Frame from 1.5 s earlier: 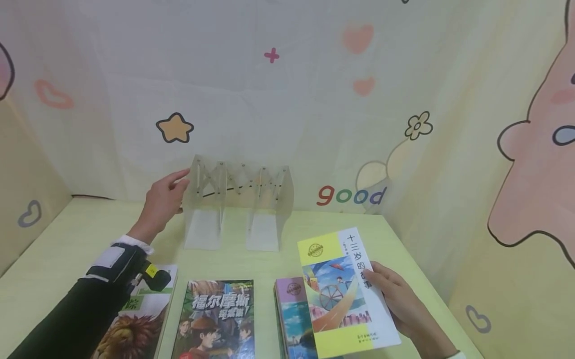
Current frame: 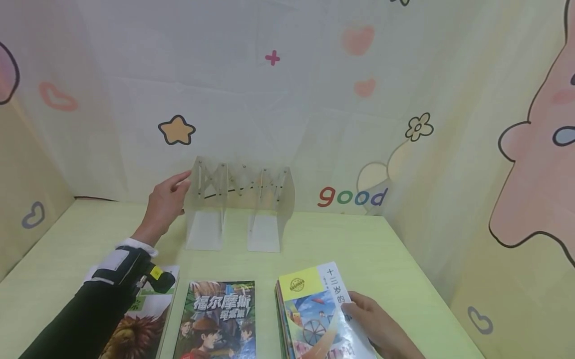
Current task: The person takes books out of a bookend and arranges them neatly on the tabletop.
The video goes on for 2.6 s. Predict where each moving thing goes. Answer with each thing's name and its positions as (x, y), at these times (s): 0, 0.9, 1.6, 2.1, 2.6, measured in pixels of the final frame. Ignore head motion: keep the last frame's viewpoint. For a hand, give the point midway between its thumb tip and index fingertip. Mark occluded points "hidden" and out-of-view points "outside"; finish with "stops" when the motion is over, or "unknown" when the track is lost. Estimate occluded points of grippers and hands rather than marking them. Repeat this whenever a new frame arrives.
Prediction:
left hand: (200, 175) (200, 175) (201, 175) (196, 182) (163, 202)
right hand: (339, 291) (340, 305) (340, 301) (345, 297) (352, 288)

